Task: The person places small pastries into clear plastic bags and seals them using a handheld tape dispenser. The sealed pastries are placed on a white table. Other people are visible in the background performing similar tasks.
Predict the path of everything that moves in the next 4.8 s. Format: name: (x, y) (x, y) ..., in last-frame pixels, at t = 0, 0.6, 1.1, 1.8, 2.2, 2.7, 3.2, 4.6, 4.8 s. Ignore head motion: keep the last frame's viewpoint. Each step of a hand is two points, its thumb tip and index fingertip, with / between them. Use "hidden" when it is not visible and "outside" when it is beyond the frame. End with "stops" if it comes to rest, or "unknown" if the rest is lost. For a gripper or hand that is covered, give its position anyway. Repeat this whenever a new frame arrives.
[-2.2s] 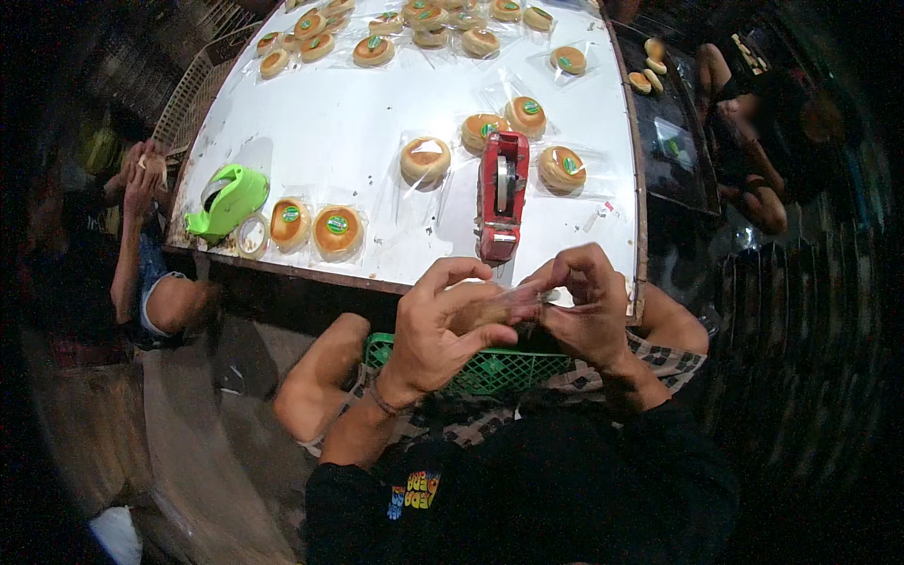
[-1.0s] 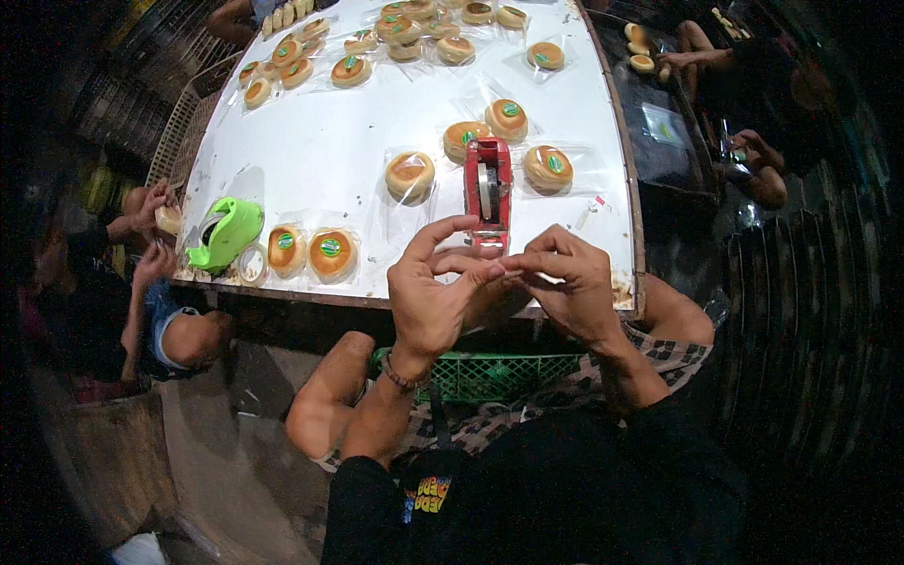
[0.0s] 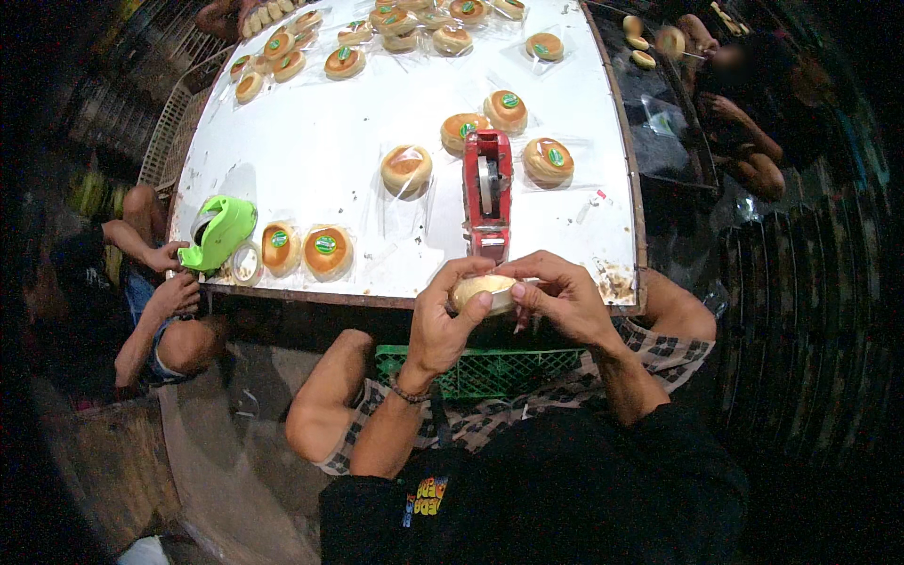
round pastry in clear bag: (484, 294) (501, 310) (499, 309) (477, 289) (468, 290) (345, 214) (310, 191) stops
round pastry in clear bag: (405, 169) (405, 169) (405, 169) (405, 169) (405, 169) (405, 169) (407, 180) (477, 313) (478, 328)
left hand: (485, 293)/(479, 262) (498, 290)/(484, 244) (494, 295)/(485, 248) (462, 274)/(467, 255) (451, 274)/(457, 256) (315, 245)/(343, 234) (404, 215)/(394, 196) (486, 333)/(459, 253) (485, 342)/(469, 270)
right hand: (515, 289)/(501, 270) (496, 216)/(497, 224) (511, 257)/(515, 255) (527, 277)/(486, 281) (485, 315)/(484, 267) (485, 301)/(478, 259) (483, 288)/(481, 241) (476, 294)/(486, 229) (494, 322)/(492, 208)

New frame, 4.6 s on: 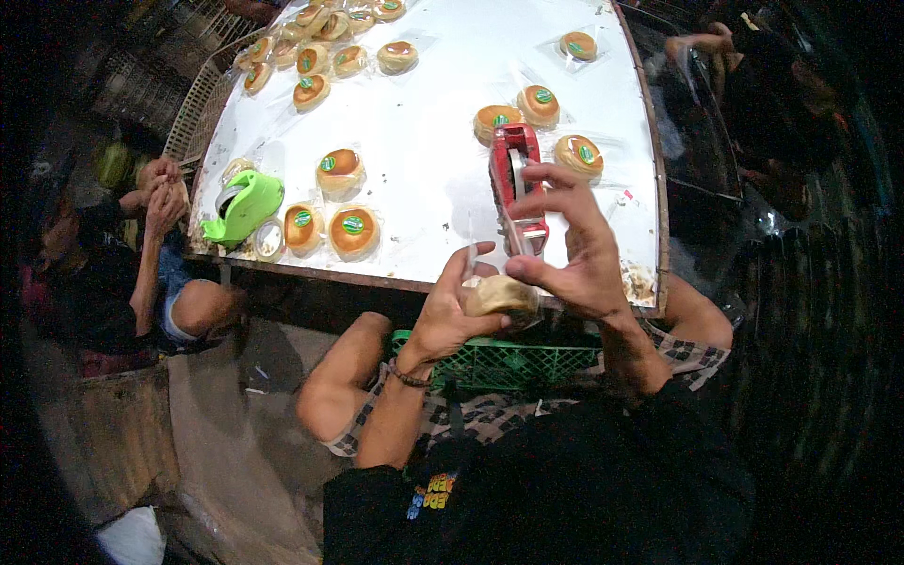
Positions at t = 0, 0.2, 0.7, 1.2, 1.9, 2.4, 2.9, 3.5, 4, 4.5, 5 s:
round pastry in clear bag: (501, 301) (503, 315) (495, 307) (499, 337) (516, 292) (539, 276) (549, 222) (535, 249) (521, 297) (523, 299) (499, 267)
left hand: (508, 321)/(487, 240) (507, 330)/(496, 258) (506, 328)/(502, 281) (493, 292)/(510, 302) (519, 292)/(515, 259) (527, 273)/(529, 257) (531, 239)/(537, 220) (529, 258)/(509, 221) (508, 282)/(514, 267) (519, 281)/(517, 260) (477, 249)/(493, 247)
right hand: (505, 278)/(519, 214) (520, 308)/(523, 197) (514, 311)/(517, 265) (535, 324)/(522, 314) (542, 301)/(547, 290) (549, 277)/(548, 255) (555, 242)/(556, 217) (558, 253)/(553, 239) (529, 206)/(534, 221) (538, 252)/(541, 250) (582, 287)/(543, 286)

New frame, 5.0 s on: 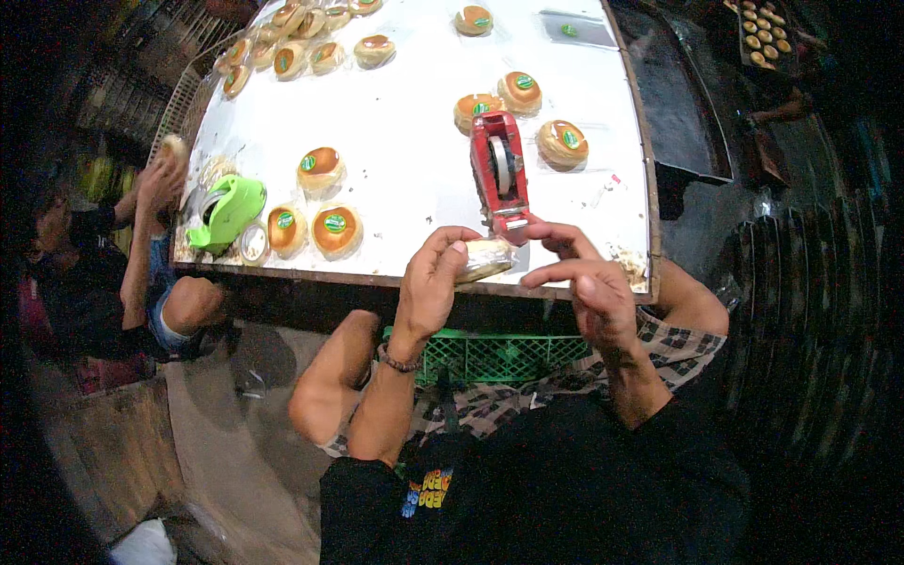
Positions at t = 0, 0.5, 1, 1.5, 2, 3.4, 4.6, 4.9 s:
round pastry in clear bag: (482, 260) (481, 260) (438, 253) (373, 180) stops
round pastry in clear bag: (562, 144) (562, 144) (562, 144) (594, 140) (524, 238) (503, 314) (507, 286) (514, 273)
left hand: (459, 242)/(476, 239) (461, 242)/(474, 234) (394, 224)/(427, 218) (435, 237)/(405, 206) (544, 268)/(494, 171) (484, 272)/(506, 277) (507, 284)/(502, 252) (509, 273)/(507, 252)
right hand: (568, 277)/(529, 278) (515, 280)/(513, 224) (521, 251)/(521, 210) (609, 126)/(611, 99) (563, 207)/(547, 133) (543, 300)/(535, 274) (538, 287)/(528, 269) (535, 278)/(528, 254)

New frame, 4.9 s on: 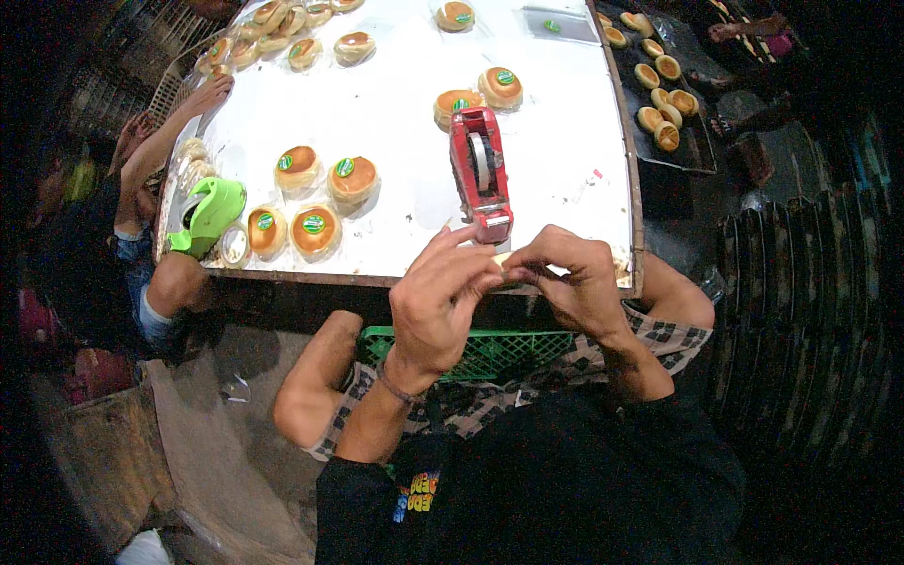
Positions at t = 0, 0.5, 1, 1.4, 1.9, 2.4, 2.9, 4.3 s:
round pastry in clear bag: (494, 271) (496, 222) (500, 231) (493, 275) (496, 284) (484, 283) (460, 257) (307, 140)
left hand: (490, 270)/(488, 249) (500, 234)/(491, 206) (499, 256)/(488, 243) (468, 267)/(477, 246) (485, 264)/(485, 243) (470, 265)/(476, 248) (449, 238)/(455, 220) (374, 225)/(388, 207)
right hand: (516, 275)/(509, 251) (513, 234)/(508, 213) (521, 244)/(518, 224) (518, 245)/(507, 245) (489, 190)/(493, 197) (514, 240)/(517, 238) (514, 301)/(469, 247) (501, 103)/(515, 96)

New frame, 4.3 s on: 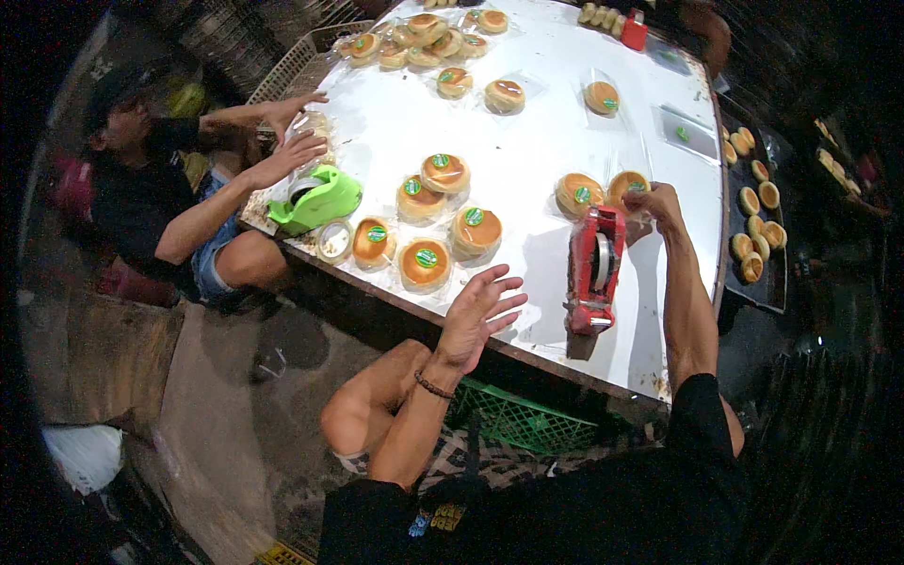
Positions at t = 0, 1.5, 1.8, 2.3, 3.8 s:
round pastry in clear bag: (629, 192) (573, 388) (577, 399) (584, 403) (629, 337)
left hand: (494, 286)/(504, 269) (567, 392)/(575, 335) (568, 372)/(579, 353) (591, 358)/(591, 359) (602, 346)/(614, 327)
right hand: (623, 198)/(635, 193) (586, 373)/(621, 298) (596, 377)/(600, 358) (608, 395)/(604, 381) (616, 337)/(623, 328)

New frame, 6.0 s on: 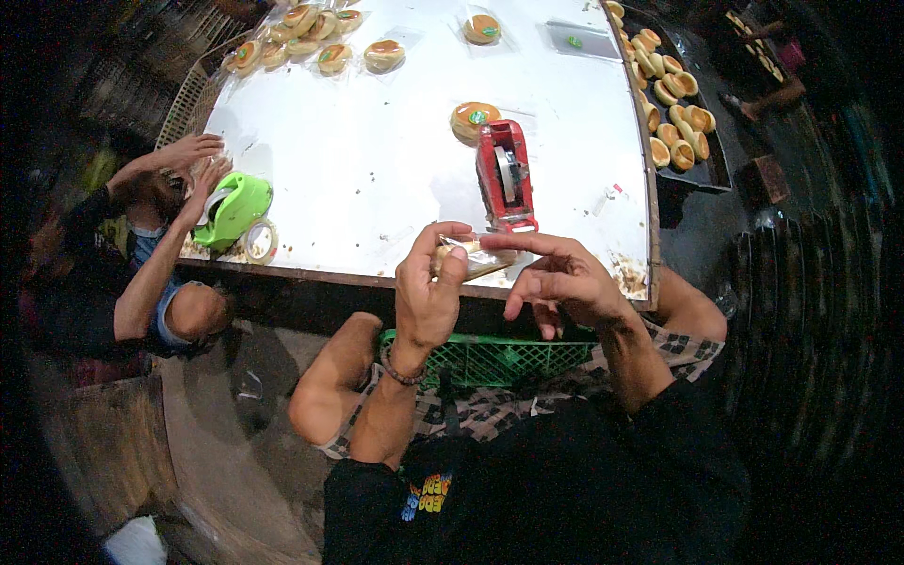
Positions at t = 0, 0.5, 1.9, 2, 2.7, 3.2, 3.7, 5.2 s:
round pastry in clear bag: (473, 257) (470, 260) (324, 222) stops
round pastry in clear bag: (475, 121) (475, 121) (503, 284) (501, 296) (508, 324) (501, 307) (513, 295) (527, 240)
left hand: (459, 244)/(464, 232) (446, 243)/(457, 230) (516, 283)/(480, 217) (507, 294)/(477, 234) (466, 275)/(496, 277) (460, 271)/(485, 278) (517, 301)/(512, 272) (522, 260)/(530, 246)
right hand: (523, 290)/(487, 241) (482, 286)/(475, 237) (526, 216)/(529, 133) (518, 254)/(527, 165) (522, 319)/(515, 271) (537, 310)/(523, 295) (540, 285)/(538, 271) (545, 256)/(547, 240)

